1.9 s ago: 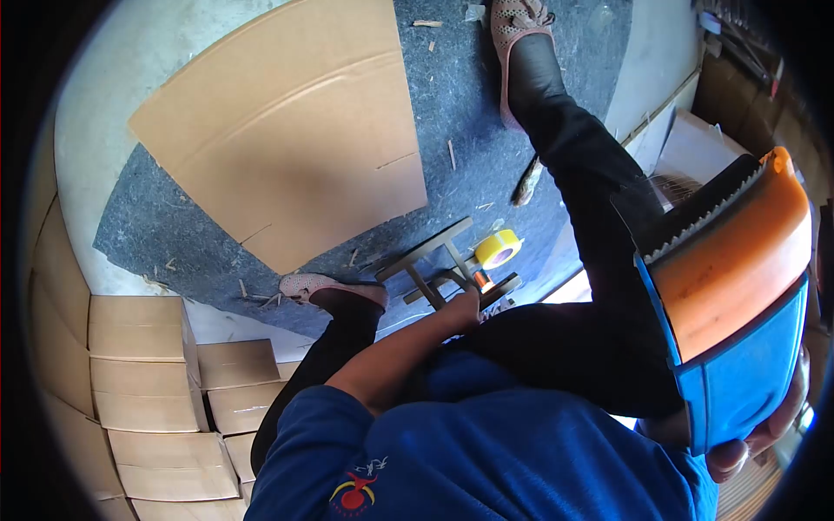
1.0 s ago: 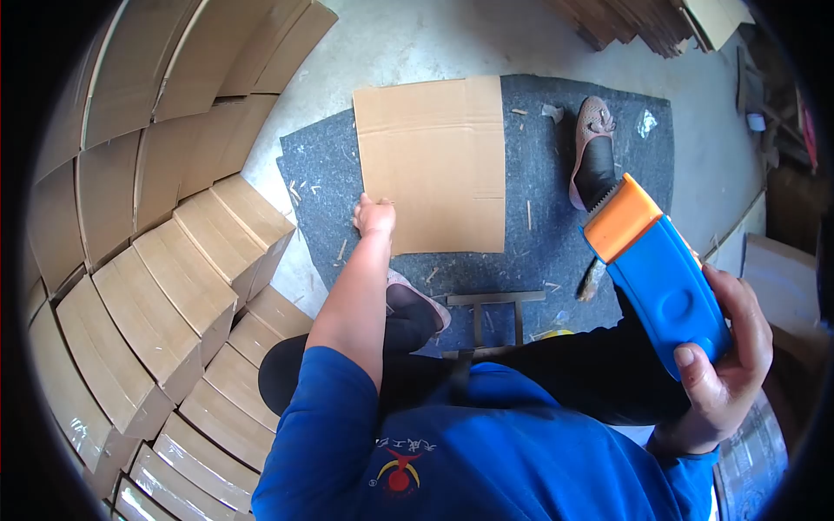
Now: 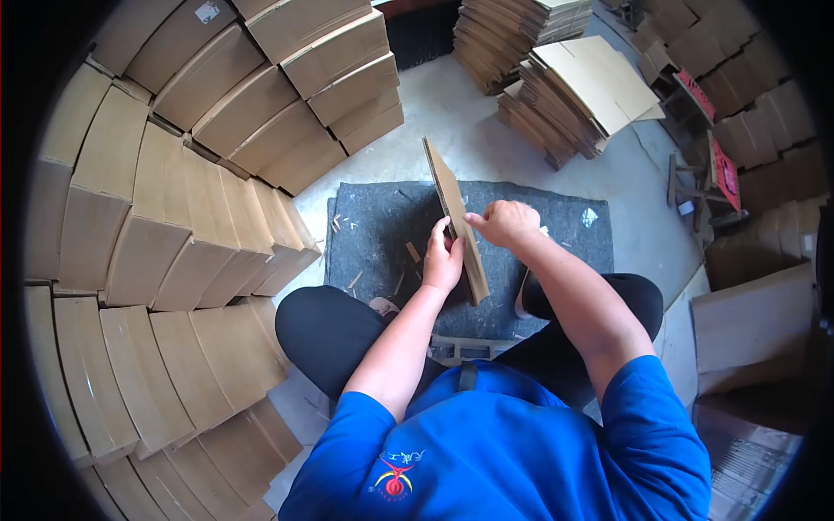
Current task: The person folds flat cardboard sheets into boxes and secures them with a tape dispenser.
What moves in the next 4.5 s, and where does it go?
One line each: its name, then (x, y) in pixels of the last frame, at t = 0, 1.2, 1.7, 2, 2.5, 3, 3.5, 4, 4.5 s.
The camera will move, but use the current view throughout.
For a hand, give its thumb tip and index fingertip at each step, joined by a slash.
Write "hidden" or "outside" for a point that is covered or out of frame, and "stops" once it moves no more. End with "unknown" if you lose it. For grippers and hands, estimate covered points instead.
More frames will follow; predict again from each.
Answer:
blue and orange tape dispenser: hidden hidden (543, 267) (544, 268) (541, 267) (517, 269) (529, 215) (502, 188) (508, 197)
brown cardboard box: (455, 219) (439, 238) (433, 236) (442, 242) (435, 244) (429, 234) (438, 243) stops
left hand: (461, 238)/(447, 219) (418, 227)/(420, 198) (458, 273)/(453, 266) (447, 195)/(437, 161) (451, 225)/(446, 202) (442, 235)/(414, 227) (445, 245)/(428, 222) (443, 239)/(427, 218) (472, 297)/(448, 251)
right hand: (466, 217)/(490, 223) (483, 253)/(489, 262) (482, 252)/(487, 263) (485, 255)/(491, 267) (480, 251)/(489, 264) (462, 267)/(462, 241) (463, 223)/(474, 195) (446, 206)/(446, 179) (445, 207)/(446, 178)

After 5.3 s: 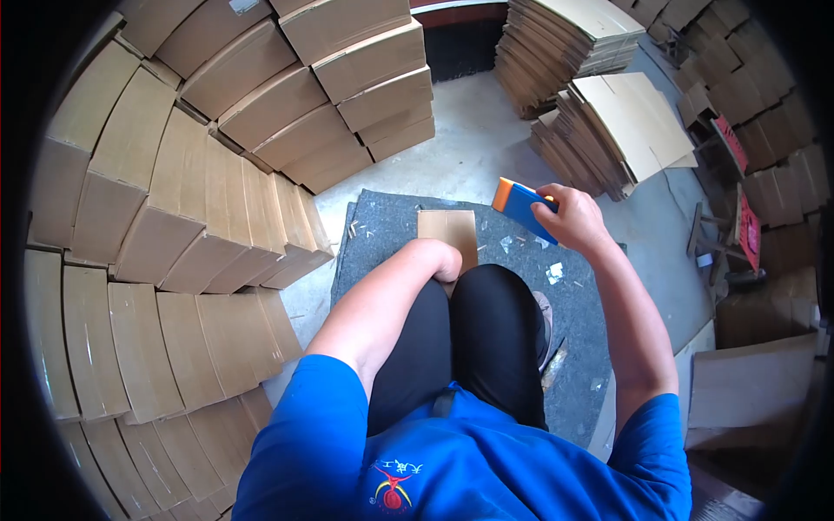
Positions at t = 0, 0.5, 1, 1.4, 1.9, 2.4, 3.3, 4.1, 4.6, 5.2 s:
blue and orange tape dispenser: (526, 208) (505, 215) (459, 214) (487, 214) (490, 219) (492, 220) (523, 220) (508, 249) (546, 211) (520, 306)
brown cardboard box: (450, 237) (454, 264) (454, 264) (454, 264) (451, 258) (447, 257) (447, 257) (444, 263) (450, 268) (450, 268)
left hand: (441, 276)/(445, 280) (448, 172)/(474, 199) (429, 211)/(439, 209) (397, 218)/(400, 223) (415, 226)/(419, 228) (406, 229)/(405, 232) (453, 212)/(446, 214) (407, 209)/(415, 218) (455, 184)/(461, 193) (448, 278)/(466, 277)
right hand: (537, 205)/(541, 193) (519, 211)/(522, 202) (464, 206)/(474, 203) (492, 205)/(501, 202) (495, 210)/(503, 210) (496, 209)/(505, 211) (528, 214)/(533, 210) (481, 252)/(477, 235) (563, 211)/(561, 199) (541, 313)/(536, 283)

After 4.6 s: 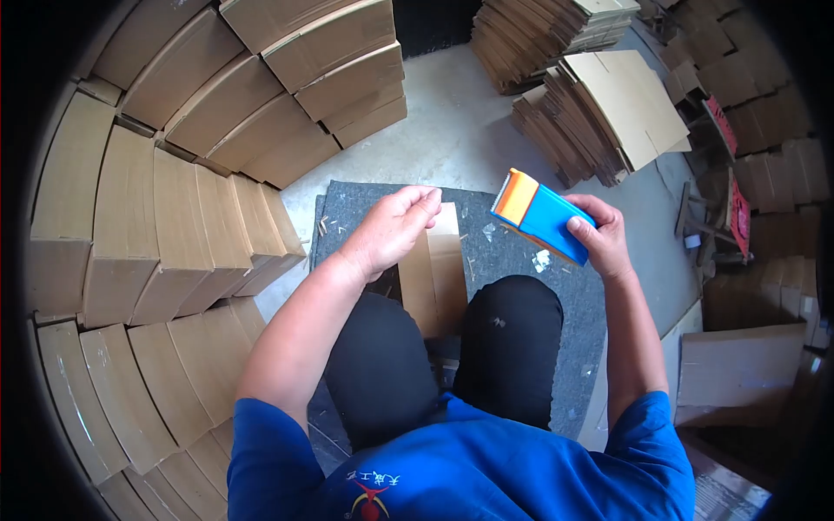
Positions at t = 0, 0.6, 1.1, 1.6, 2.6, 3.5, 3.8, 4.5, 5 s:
blue and orange tape dispenser: (543, 218) (520, 346) (513, 328) (492, 316) (515, 314) (502, 339) (449, 366) (568, 292) (558, 291)
brown cardboard box: (434, 271) (434, 271) (434, 271) (429, 270) (428, 272) (434, 269) (435, 272) (467, 278) (467, 284)
left hand: (436, 192)/(442, 198) (434, 316)/(455, 310) (395, 311)/(394, 319) (399, 300)/(405, 308) (455, 336)/(435, 294) (457, 318)/(440, 288) (427, 219)/(415, 193) (412, 277)/(398, 265) (416, 276)/(428, 273)
right hand: (565, 221)/(560, 203) (545, 360)/(537, 318) (519, 330)/(520, 310) (498, 316)/(502, 299) (519, 314)/(519, 296) (469, 361)/(468, 355) (441, 372)/(448, 353) (537, 295)/(537, 279) (552, 301)/(562, 268)

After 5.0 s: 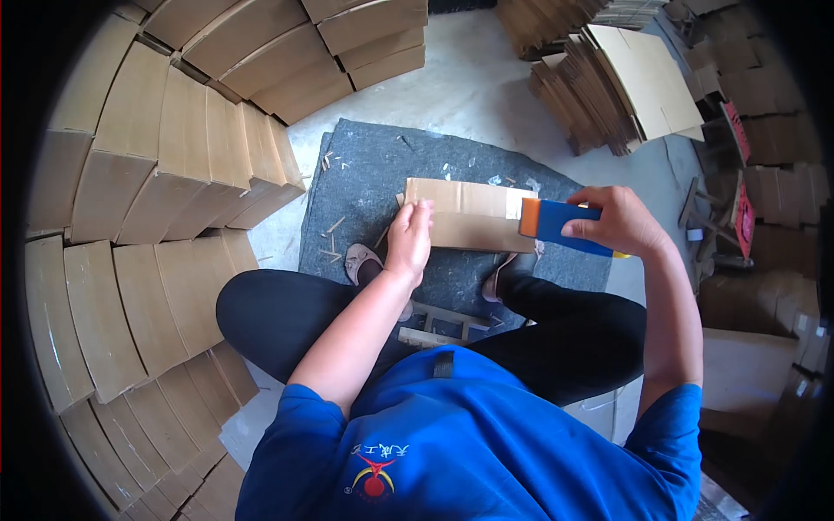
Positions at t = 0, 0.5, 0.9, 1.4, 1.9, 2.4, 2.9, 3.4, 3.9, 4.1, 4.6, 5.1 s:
blue and orange tape dispenser: (567, 225) (440, 257) (415, 222) (400, 174) (395, 185) (502, 174) (598, 195) (617, 198) (643, 204) (634, 200) (601, 226) (611, 227)
brown cardboard box: (472, 215) (446, 207) (446, 207) (446, 207) (446, 207) (468, 211) (482, 208) (516, 198) (513, 202) (516, 201) (509, 204) (495, 207)
left hand: (420, 199)/(431, 200) (431, 213)/(459, 227) (404, 210)/(405, 209) (379, 201)/(382, 198) (373, 209)/(364, 210) (408, 195)/(409, 196) (404, 195)/(404, 202) (509, 213)/(508, 191) (541, 239)/(545, 199) (540, 240)/(545, 198) (527, 229)/(531, 219) (442, 224)/(422, 189)
right hand: (561, 232)/(572, 205) (518, 259)/(512, 231) (498, 234)/(505, 218) (464, 201)/(477, 191) (455, 202)/(474, 193) (501, 202)/(509, 193) (589, 223)/(587, 212) (578, 225)/(578, 216) (605, 233)/(598, 221) (587, 229)/(587, 224) (538, 248)/(533, 220) (546, 246)/(536, 211)

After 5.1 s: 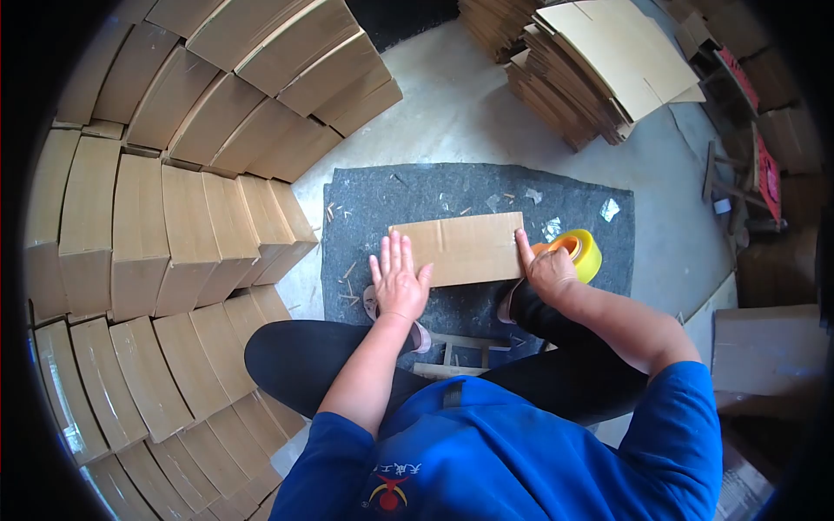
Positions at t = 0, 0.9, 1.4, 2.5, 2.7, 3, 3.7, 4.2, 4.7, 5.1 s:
blue and orange tape dispenser: (569, 255) (565, 209) (555, 215) (570, 228) stops
brown cardboard box: (457, 249) (456, 180) (468, 139) (464, 142) (466, 144) (465, 139) (460, 77) (418, 54) stops
left hand: (428, 265)/(402, 235) (396, 202)/(399, 202) (481, 190)/(479, 199) (482, 191)/(489, 200) (480, 188)/(487, 196) (482, 187)/(487, 197) (428, 181)/(415, 173) (427, 218)/(401, 200) (425, 217)/(403, 205) (473, 233)/(467, 222)
right hand: (540, 267)/(523, 232) (550, 202)/(561, 169) (556, 201)/(572, 190) (439, 123)/(441, 103) (445, 142)/(442, 133) (503, 148)/(504, 129) (473, 96)/(494, 99) (427, 93)/(434, 83) (655, 165)/(642, 169) (648, 80)/(637, 87)

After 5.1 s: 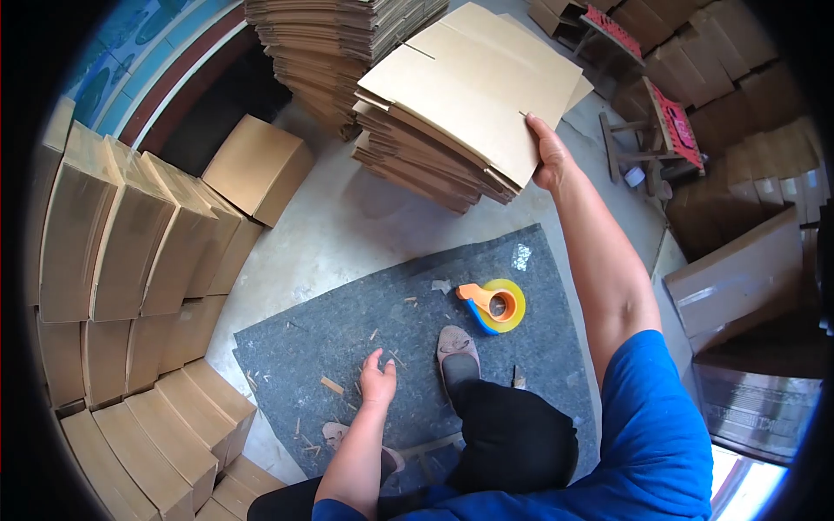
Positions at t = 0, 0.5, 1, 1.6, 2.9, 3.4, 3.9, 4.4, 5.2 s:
bundle of flat cardboard sheets: (472, 99) (473, 102) (467, 109) (458, 153) (334, 353) (334, 366) (284, 320) stops
brown folding cardboard box sheet: (474, 91) (476, 95) (471, 102) (459, 147) (340, 361) (338, 369) (337, 402) (354, 463) (336, 465)
left hand: (390, 362)/(380, 350) (420, 325)/(417, 311) (355, 137)/(341, 141) (354, 196)/(358, 197) (317, 400)/(298, 394) (312, 405)/(300, 409) (308, 444)/(294, 433) (365, 491)/(337, 459) (278, 469)/(275, 457)
right hand: (526, 111)/(513, 122) (538, 106)/(523, 114) (546, 112)/(530, 119) (540, 159)/(523, 163) (391, 361)/(403, 321) (377, 362)/(384, 322) (413, 381)/(405, 348) (327, 471)/(354, 444) (387, 489)/(384, 462)

